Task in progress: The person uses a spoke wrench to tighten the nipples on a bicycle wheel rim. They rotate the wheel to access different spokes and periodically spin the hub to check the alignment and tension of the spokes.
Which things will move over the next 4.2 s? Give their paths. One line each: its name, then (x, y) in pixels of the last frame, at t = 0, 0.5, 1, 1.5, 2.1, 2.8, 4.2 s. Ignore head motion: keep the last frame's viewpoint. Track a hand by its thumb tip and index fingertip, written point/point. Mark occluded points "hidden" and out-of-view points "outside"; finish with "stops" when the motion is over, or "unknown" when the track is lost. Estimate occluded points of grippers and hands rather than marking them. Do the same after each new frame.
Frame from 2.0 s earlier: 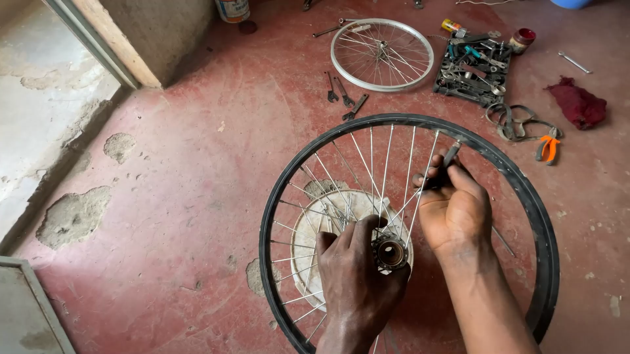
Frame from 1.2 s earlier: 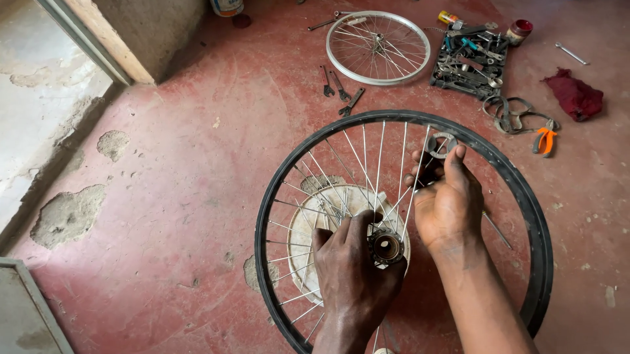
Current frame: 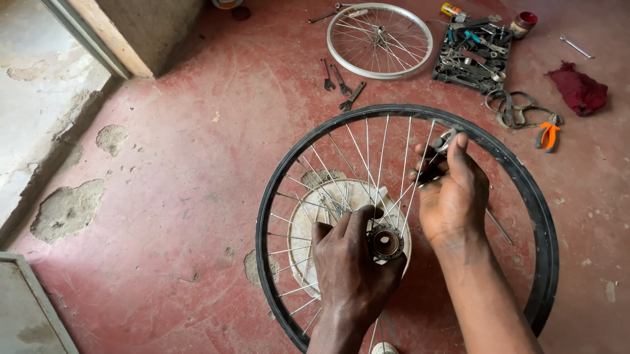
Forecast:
black-rimmed bicycle wheel: (394, 241) (396, 241) (392, 241) (390, 238) (377, 230) (388, 239) (345, 227)
round black spoke wrench: (445, 142) (454, 146) (451, 150) (454, 156) (430, 141) (440, 151) (544, 170)
thin silver spoke: (415, 181) (421, 184) (419, 184) (422, 185) (404, 173) (419, 186) hidden
left hand: (391, 250)/(378, 212) (398, 255)/(381, 213) (395, 254)/(381, 214) (387, 256)/(381, 216) (378, 238)/(368, 218) (388, 253)/(376, 228) (358, 236)/(335, 215)
right hand: (464, 140)/(447, 142) (460, 151)/(449, 140) (452, 155)/(444, 143) (448, 160)/(451, 152) (435, 149)/(430, 140) (454, 158)/(446, 146) (549, 131)/(521, 142)

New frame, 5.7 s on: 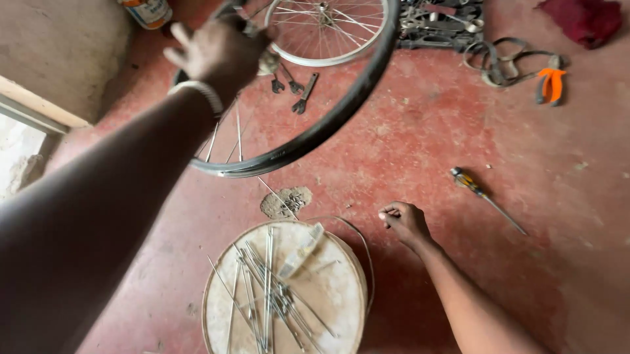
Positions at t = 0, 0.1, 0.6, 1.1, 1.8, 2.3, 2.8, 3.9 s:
black-rimmed bicycle wheel: (276, 54) (304, 61) (351, 92) (293, 25) (280, 243) (292, 268) (293, 280) (299, 275)
round black spoke wrench: hidden hidden hidden (376, 244) (343, 242) (321, 240) (317, 241) hidden
thin silver spoke: hidden hidden hidden hidden hidden (310, 205) (304, 212) (297, 213)
left hand: (276, 26)/(250, 33) (303, 48)/(291, 48) (355, 101)/(339, 66) outside (285, 243)/(254, 216) (298, 273)/(268, 241) (298, 286)/(262, 257) (289, 286)/(263, 252)
right hand: (384, 216)/(383, 215) (383, 218)/(380, 213) (374, 206)/(374, 203) (351, 247)/(344, 240) (338, 233)/(326, 226) (307, 243)/(305, 225) (295, 235)/(300, 242) (304, 236)/(289, 238)

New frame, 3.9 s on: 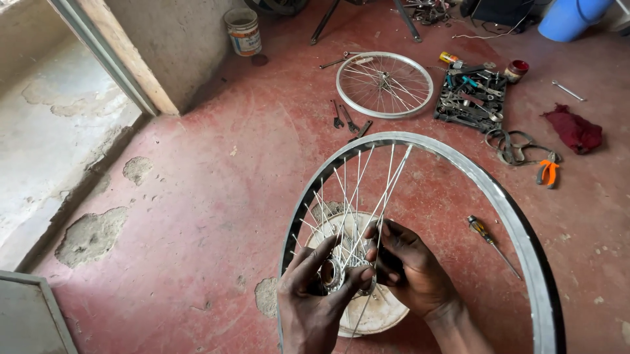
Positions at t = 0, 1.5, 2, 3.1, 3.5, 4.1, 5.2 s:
black-rimmed bicycle wheel: (379, 269) (383, 258) (382, 249) (302, 246) (299, 245) (316, 258) (342, 256)
thin silver spoke: (381, 208) (403, 172) (407, 179) (355, 231) (352, 232) (335, 240) (325, 241)
left hand: (373, 277)/(343, 241) (383, 281)/(342, 229) (361, 283)/(334, 217) (304, 249)/(307, 211) (306, 247)/(321, 224) (305, 241)/(322, 237) (298, 239)/(309, 236)
right hand: (386, 232)/(368, 233) (407, 217)/(405, 221) (395, 227)/(387, 207) (404, 234)/(395, 235) (405, 243)/(401, 242) (338, 276)/(374, 237) (358, 277)/(380, 239)

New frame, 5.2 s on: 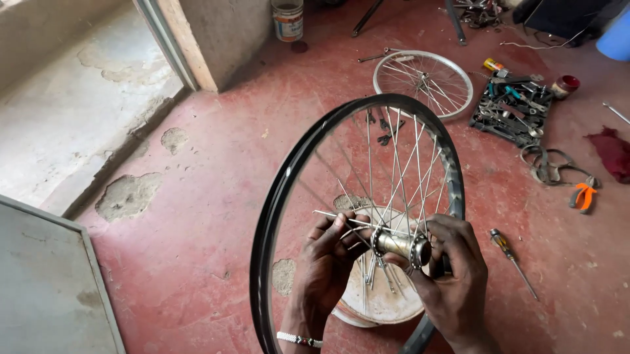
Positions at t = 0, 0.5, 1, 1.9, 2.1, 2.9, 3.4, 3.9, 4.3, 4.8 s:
black-rimmed bicycle wheel: (379, 239) (388, 242) (384, 244) (425, 224) (420, 224) (357, 235) (371, 245) (394, 228) (424, 215) (431, 239)
round black spoke wrench: hidden hidden hidden hidden hidden hidden (456, 171) (532, 169) (500, 164) (462, 159)
thin silver spoke: (362, 223) (359, 229) (352, 224) (362, 267) (363, 263) hidden hidden hidden hidden hidden
left hand: (337, 218)/(347, 217) (341, 228)/(348, 224) (337, 229)/(347, 224) (361, 264)/(347, 247) (373, 259)/(350, 238) (361, 216)/(367, 187) (405, 236)/(401, 225) (381, 248)/(387, 205) (406, 252)/(396, 205) (433, 276)/(431, 235)
right hand: (392, 262)/(420, 227) (412, 266)/(428, 231) (401, 273)/(424, 232) (444, 246)/(466, 208) (443, 251)/(465, 211) (371, 254)/(398, 228) (458, 178)/(442, 161) (546, 161)/(523, 156) unknown

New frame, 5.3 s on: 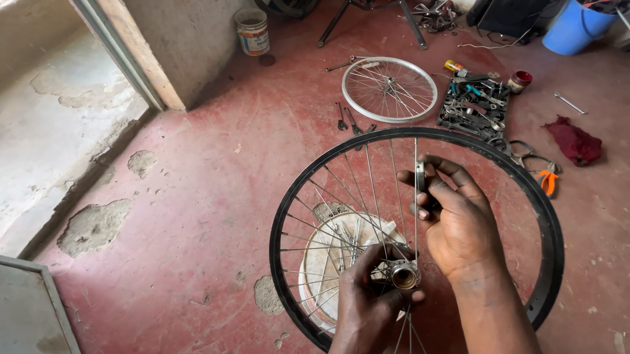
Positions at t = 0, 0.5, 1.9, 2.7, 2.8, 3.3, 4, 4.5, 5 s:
black-rimmed bicycle wheel: (408, 261) (402, 259) (416, 270) (424, 277) (425, 278) (422, 279) (419, 280) stops
round black spoke wrench: (420, 178) (412, 169) (423, 163) (430, 173) (437, 174) (436, 176) (425, 180) stops
left hand: (416, 297)/(410, 255) (411, 295)/(407, 257) (428, 300)/(424, 268) (436, 308)/(428, 277) (436, 309)/(429, 277) (431, 308)/(428, 281) (425, 310)/(422, 285) stops
right hand: (429, 179)/(425, 161) (435, 173)/(418, 170) (420, 174)/(427, 163) (442, 183)/(434, 179) (440, 189)/(436, 179) (417, 177)/(425, 179) (444, 172)/(425, 182) (440, 173)/(423, 187) (417, 181)/(430, 178)

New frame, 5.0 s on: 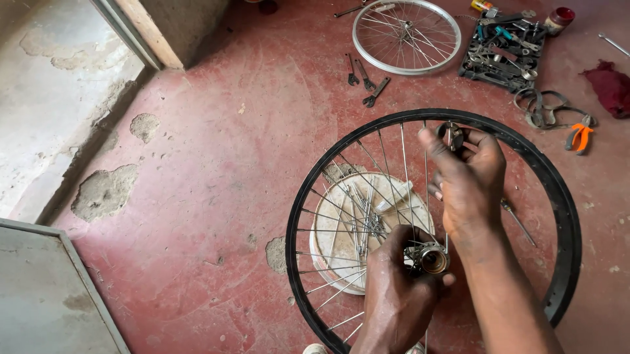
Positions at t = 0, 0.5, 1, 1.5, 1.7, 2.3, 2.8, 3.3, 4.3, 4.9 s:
black-rimmed bicycle wheel: (432, 248) (427, 252) (425, 248) (424, 249) (424, 249) (421, 248) (423, 247) (415, 247) (397, 249) (398, 248)
round black spoke wrench: (450, 137) (444, 143) (444, 139) (447, 140) (446, 142) (449, 143) (443, 139) (433, 140) (438, 151) (439, 149)
left hand: (442, 280)/(436, 254) (439, 283)/(432, 255) (436, 281)/(427, 251) (435, 282)/(427, 254) (434, 282)/(426, 255) (430, 280)/(425, 252) (432, 279)/(425, 252) (426, 277)/(421, 249) (402, 280)/(402, 252) (407, 281)/(403, 252)
right hand: (438, 136)/(453, 133) (451, 138)/(443, 143) (470, 127)/(439, 140) (474, 136)/(445, 138) (458, 136)/(449, 143) (431, 142)/(436, 168) (467, 137)/(441, 137) (451, 135)/(425, 151) (442, 154)/(432, 149) (455, 148)/(436, 145)

